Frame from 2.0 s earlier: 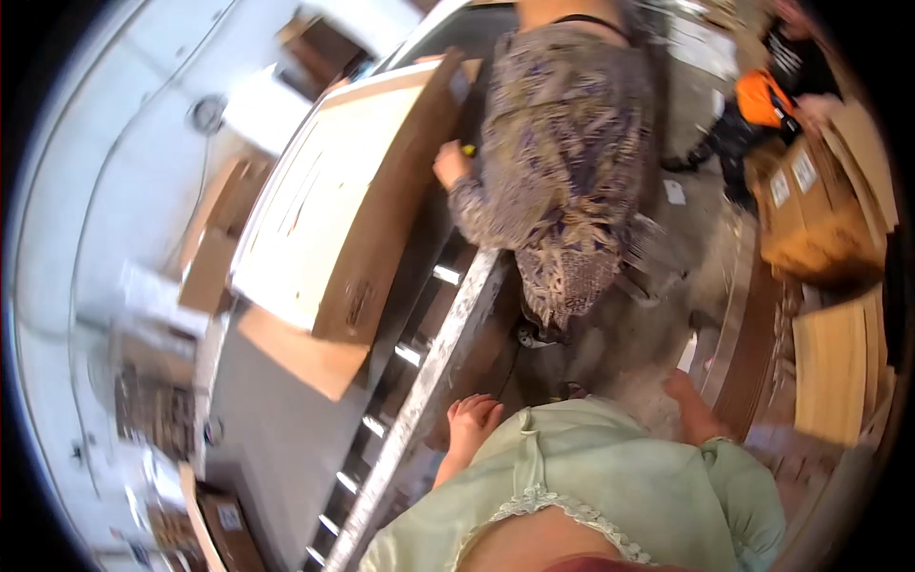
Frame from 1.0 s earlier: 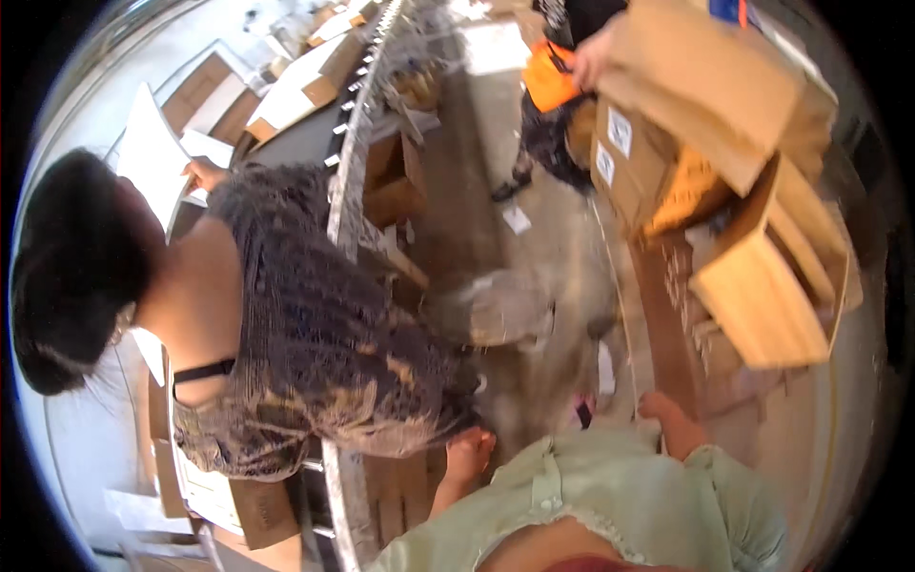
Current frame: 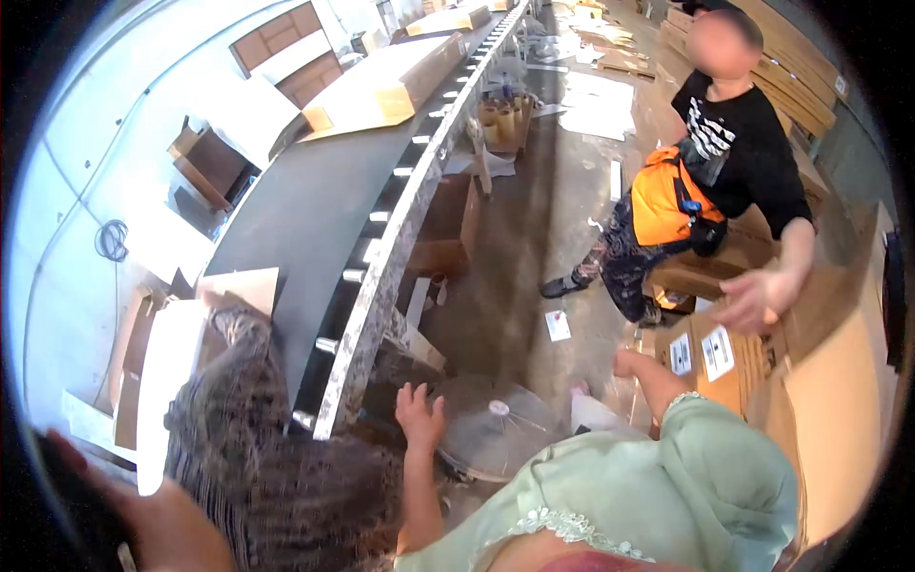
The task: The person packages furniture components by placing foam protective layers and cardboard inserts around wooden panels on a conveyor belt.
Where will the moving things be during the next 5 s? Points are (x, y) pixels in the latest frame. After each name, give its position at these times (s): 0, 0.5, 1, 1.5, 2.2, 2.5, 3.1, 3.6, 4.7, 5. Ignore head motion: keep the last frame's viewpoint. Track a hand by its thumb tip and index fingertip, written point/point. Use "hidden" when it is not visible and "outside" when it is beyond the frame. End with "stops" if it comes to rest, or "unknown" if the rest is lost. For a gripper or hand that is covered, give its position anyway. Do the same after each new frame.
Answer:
large white foam sheet: (367, 79) (367, 79) (367, 79) (367, 79) (367, 79) (367, 79) (367, 79) (379, 81) (380, 48) (386, 49)
left hand: (442, 401)/(423, 384) (414, 280)/(399, 252) (410, 263)/(413, 246) (425, 241)/(411, 224) (438, 131)/(425, 120) (427, 107)/(425, 101) (380, 95)/(376, 88) (392, 100)/(382, 101) (375, 63)/(377, 67) (394, 61)/(396, 65)
right hand: (617, 371)/(617, 370) (602, 318)/(604, 323) (576, 246)/(575, 246) (478, 34)/(483, 5) (466, 18)/(465, 10) (452, 22)/(456, 18) (441, 23)/(433, 20) (379, 97)/(366, 93) (411, 53)/(414, 60) (419, 44)/(416, 48)

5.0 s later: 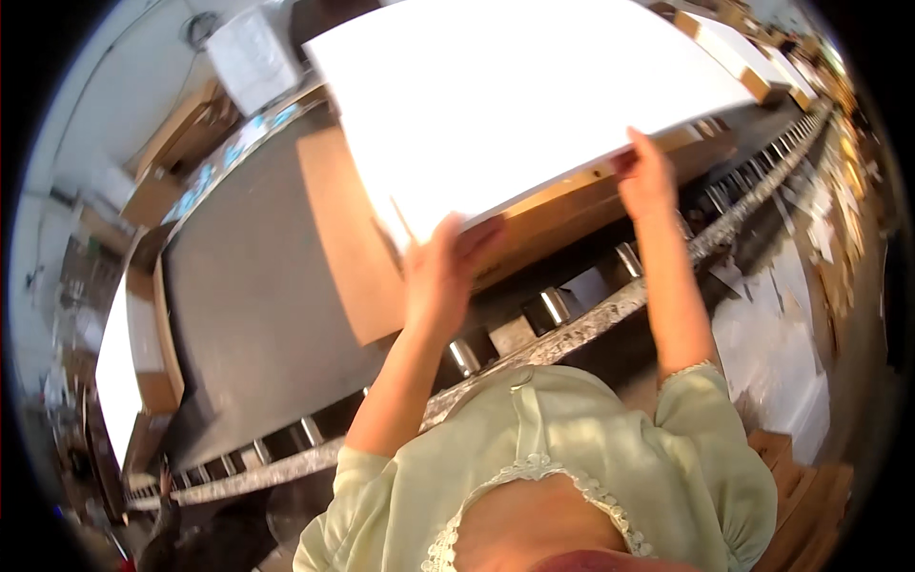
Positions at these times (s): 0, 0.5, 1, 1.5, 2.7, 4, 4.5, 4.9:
large white foam sheet: (522, 93) (616, 75) (615, 133) stops
wide white foam strip: hidden (376, 178) (374, 184) (379, 175) (461, 91) (445, 101) stops
short white foam block: hidden (368, 140) (368, 140) (368, 140) (368, 140) (358, 152) (381, 150) (388, 169)
cardboard box of wooden panels: (529, 193) (529, 193) (529, 193) (530, 167) (519, 172) (521, 159) (525, 167) (536, 178)
left hand: (450, 212)/(470, 204) (438, 267)/(410, 261) (461, 301)/(428, 278) (473, 310)/(451, 298) (446, 305)/(432, 292) (449, 312)/(438, 296) (451, 312)/(442, 294) (451, 311)/(436, 288)
right hand: (632, 130)/(623, 126) (675, 124)/(689, 148) (401, 234)/(406, 219) (421, 225)/(428, 212) (455, 72)/(462, 49) (389, 151)/(408, 137) (407, 171)/(416, 132) (403, 173)/(405, 131)

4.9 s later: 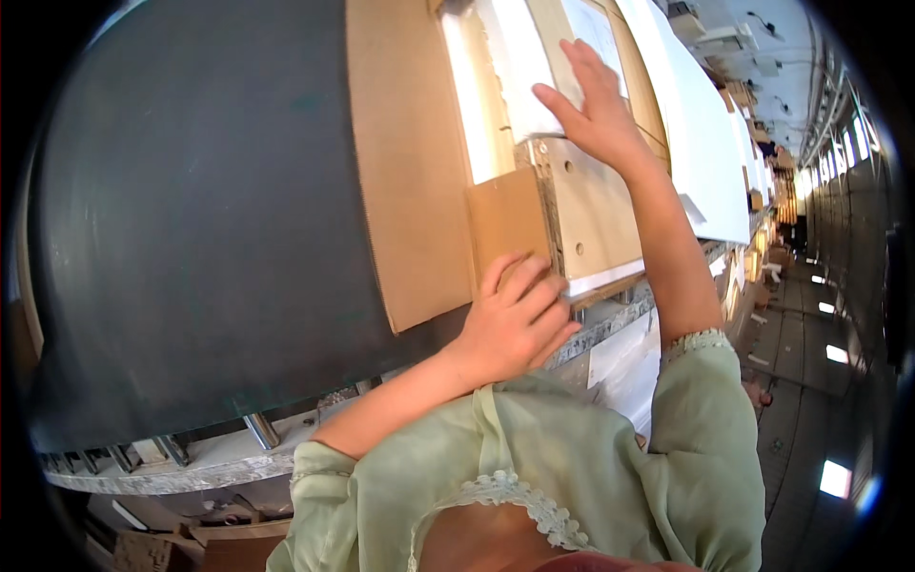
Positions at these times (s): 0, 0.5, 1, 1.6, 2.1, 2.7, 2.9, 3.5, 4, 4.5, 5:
long narrow white foam strip: (615, 275) (615, 275) (615, 275) (615, 275) (615, 275) (642, 259) (647, 258) (654, 275) (630, 285) (645, 283) (658, 276)
cardboard box of wooden panels: (600, 172) (617, 213) (606, 220) (604, 217) (605, 232) (617, 206) (617, 212) (617, 212) (602, 236) (617, 234) (621, 220)
left hand: (569, 329)/(565, 298) (550, 338)/(533, 270) (535, 330)/(530, 278) (523, 331)/(531, 283) (541, 328)/(543, 279) (558, 261)/(606, 224) (561, 263)/(608, 230) (595, 319)/(584, 291) (560, 328)/(586, 305) (563, 327)/(579, 320) (620, 310)/(642, 276)
right hand: (538, 102)/(566, 55) (613, 319)/(617, 320) (615, 306)/(613, 297) (623, 313)/(611, 283) (611, 322)/(590, 306) (588, 342)/(582, 316) (583, 344)/(580, 318) (662, 294)/(675, 263) (650, 286)/(652, 272) (650, 293)/(657, 290) (649, 291)/(652, 290)

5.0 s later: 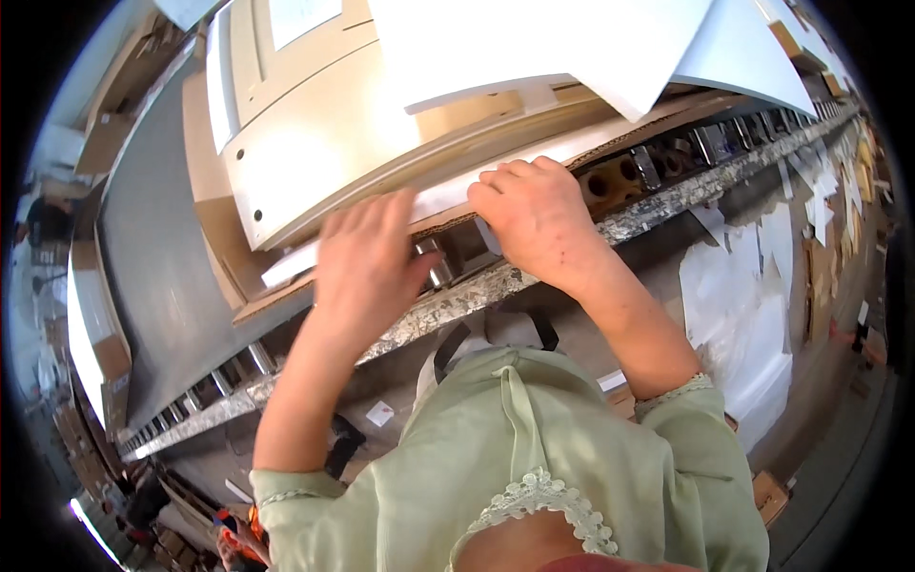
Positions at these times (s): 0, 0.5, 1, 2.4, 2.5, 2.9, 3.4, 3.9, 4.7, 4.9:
wide white foam strip: (643, 46) (643, 46) (699, 0) outside outside (237, 70) (199, 86) (178, 125) (228, 80) (210, 101)
short white foam block: (222, 83) (222, 83) (222, 83) (240, 58) (239, 58) (240, 70) (251, 68) (254, 75) stops
long narrow white foam strip: (493, 179) (524, 163) (388, 218) hidden hidden hidden hidden hidden hidden hidden
cardboard box of wooden panels: (422, 129) (489, 107) (496, 100) (396, 86) stops
left hand: (420, 253)/(408, 195) (437, 223)/(438, 215) (430, 214)/(412, 192) (274, 114)/(265, 103) (277, 114)/(268, 101) (271, 116)/(260, 98) (291, 115)/(269, 88) (292, 88)/(275, 71) (289, 131)/(272, 102) (292, 135)/(276, 103)
right hand: (498, 209)/(494, 207) (679, 142)/(692, 121) (713, 24)/(716, 24) outside outside (202, 67)/(211, 33) (137, 119)/(158, 69) (132, 165)/(140, 121) (169, 109)/(178, 48) (143, 140)/(153, 72)

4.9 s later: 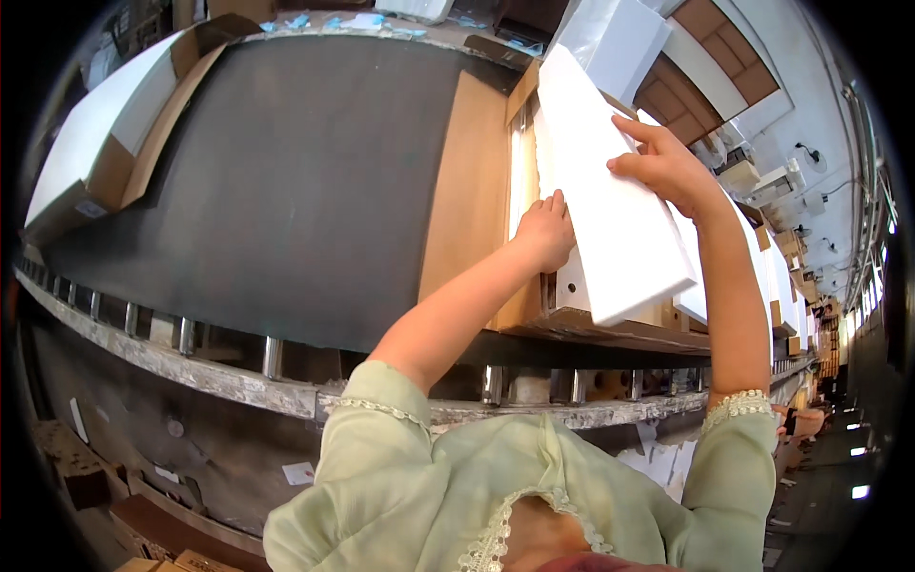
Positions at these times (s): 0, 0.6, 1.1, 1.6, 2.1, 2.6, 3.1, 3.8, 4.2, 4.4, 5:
wide white foam strip: (608, 186) (591, 179) (561, 162) (575, 180) (650, 200) (623, 193) (628, 205) (626, 205) (629, 189) (623, 199) (585, 175)
short white foam block: (548, 160) hidden hidden hidden (553, 148) (553, 148) (531, 131) (547, 149) (563, 150) stops
cardboard box of wooden panels: (626, 272) (626, 272) (607, 253) (605, 273) (630, 266) (591, 247) (601, 235) (601, 235) (616, 225) (617, 223) (610, 219)
left hand: (567, 239)/(564, 205) (610, 212)/(617, 193) (553, 277)/(561, 252) (532, 294)/(527, 282) (541, 297)/(541, 285) (545, 293)/(541, 279) (531, 152)/(519, 156) (551, 145)/(526, 158) (560, 121)/(556, 111) (538, 93)/(544, 84) (515, 88)/(522, 77)
right hand: (614, 164)/(620, 123) (608, 177)/(599, 140) (572, 157)/(571, 118) (597, 189)/(589, 169) (667, 190)/(668, 157) (659, 204)/(657, 175) (657, 237)/(663, 214) (661, 239)/(664, 214) (658, 215)/(659, 185) (664, 226)/(663, 195) (612, 208)/(606, 176)

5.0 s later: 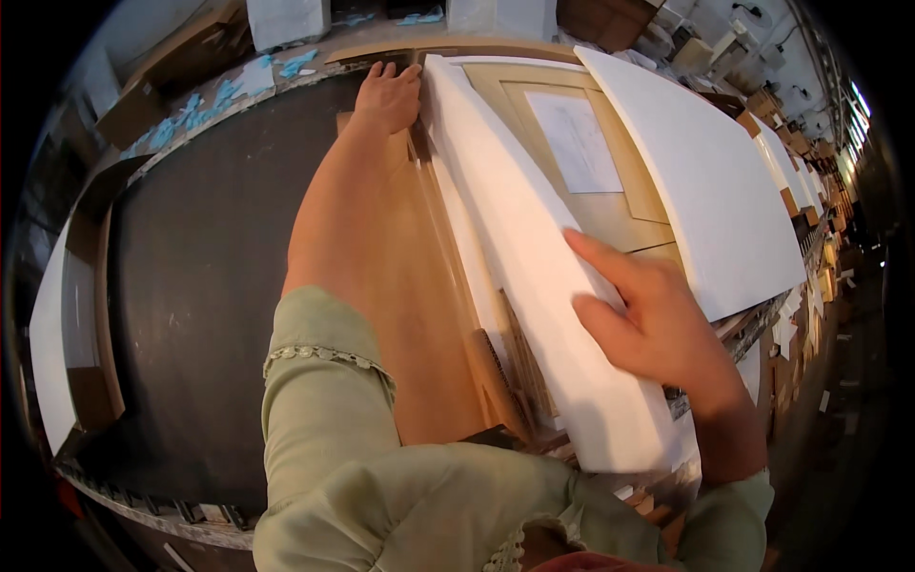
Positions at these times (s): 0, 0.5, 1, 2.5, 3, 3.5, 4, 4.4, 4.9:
large white foam sheet: (703, 179) (703, 179) (703, 179) (739, 226) (770, 231) (714, 208) (658, 164) (689, 213) (689, 213)
wide white foam strip: (540, 257) (558, 309) (529, 313) (536, 241) (536, 241) hidden hidden hidden hidden
long narrow white foam strip: (589, 426) (589, 426) (589, 426) hidden hidden hidden hidden hidden (751, 317)
cardboard box of wooden panels: (593, 236) (605, 321) (602, 344) (679, 321) (751, 302) (751, 302) (751, 302) (773, 308) (764, 286)
left hand: (411, 98)/(414, 78) (454, 181)/(450, 168) (491, 426)/(526, 413) (519, 366)/(505, 355) (678, 287)/(704, 251) (550, 350)/(584, 300) (700, 295)/(696, 277) (727, 297)/(711, 309) (733, 314)/(719, 314)
right hand: (595, 306)/(574, 242) (554, 250)/(545, 207) (516, 244)/(516, 212) (741, 298)/(743, 259) (772, 293)/(773, 253) (747, 231)/(753, 208) (696, 212)/(690, 183) (759, 272)/(753, 270) (766, 311)/(762, 307)

